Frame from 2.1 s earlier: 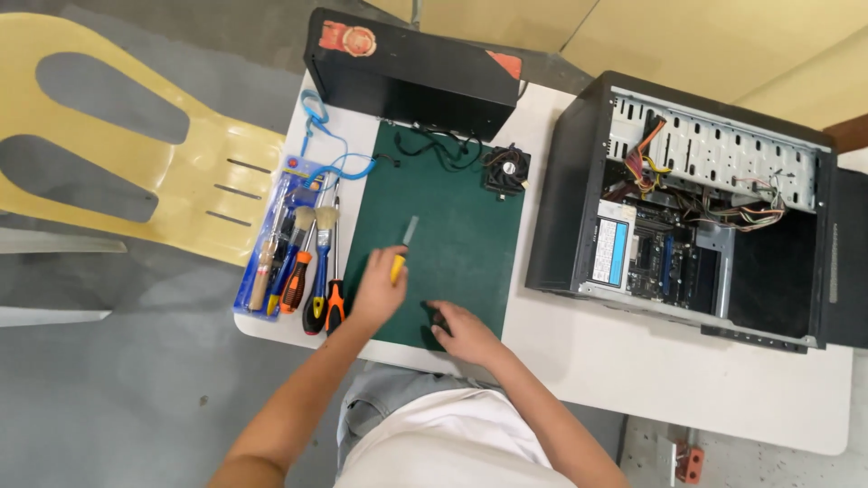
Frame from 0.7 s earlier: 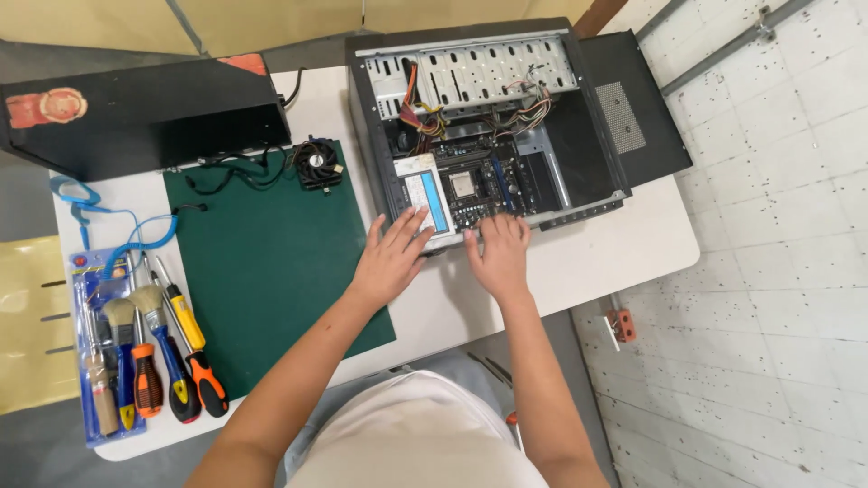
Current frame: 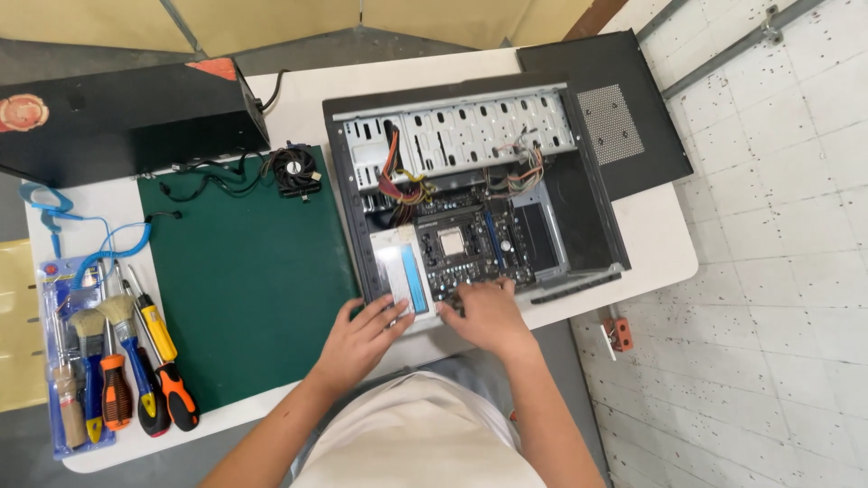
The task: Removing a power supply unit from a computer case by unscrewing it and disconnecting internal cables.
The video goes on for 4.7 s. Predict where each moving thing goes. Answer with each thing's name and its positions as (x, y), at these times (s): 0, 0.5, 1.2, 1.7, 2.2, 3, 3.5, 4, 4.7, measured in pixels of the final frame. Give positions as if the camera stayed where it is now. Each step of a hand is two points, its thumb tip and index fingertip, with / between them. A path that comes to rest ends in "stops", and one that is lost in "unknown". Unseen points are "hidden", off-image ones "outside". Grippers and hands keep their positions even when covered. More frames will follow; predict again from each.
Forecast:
power supply unit with blue label: (400, 271) (417, 298) stops
red and orange cable bundle with black connector: (389, 169) (389, 169) (389, 169) (396, 157) (387, 152) (412, 177) (447, 231) hidden hidden
left hand: (398, 332)/(412, 319) (400, 330)/(416, 323) (411, 343)/(415, 315) (407, 190)/(393, 153) (385, 163)/(378, 162) (421, 188)/(412, 170) (443, 241)/(451, 224) (439, 243)/(439, 238) (445, 250)/(438, 240)
right hand: (437, 304)/(458, 303) (407, 280)/(421, 262) (407, 281)/(419, 261) (407, 282)/(418, 261) (407, 283)/(417, 262) (408, 283)/(416, 263) (439, 290)/(440, 287) (410, 191)/(414, 184) (406, 175)/(415, 174)

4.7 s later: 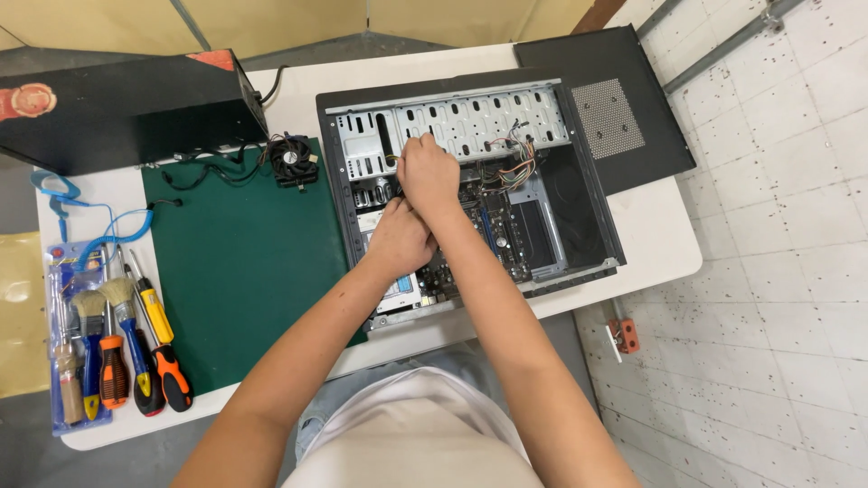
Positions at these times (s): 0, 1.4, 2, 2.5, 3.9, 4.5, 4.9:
power supply unit with blue label: (399, 282) (399, 282) (399, 282) (399, 282) (399, 282) (399, 282) (402, 256)
red and orange cable bundle with black connector: hidden hidden hidden hidden (400, 179) (411, 217) (411, 216)
yellow and black power cable: (397, 161) (395, 169) hidden hidden (445, 226) (439, 234) (444, 226)
left hand: (437, 234)/(431, 225) (440, 230)/(435, 227) (435, 232)/(431, 229) (435, 232)/(432, 228) (393, 187)/(393, 174) (400, 266)/(399, 202) (410, 260)/(400, 195)
right hand: (399, 158)/(408, 158) (391, 168)/(396, 158) (395, 150)/(390, 142) (390, 139)/(390, 149) (456, 245)/(453, 234) (423, 256)/(427, 240) (394, 281)/(403, 253)

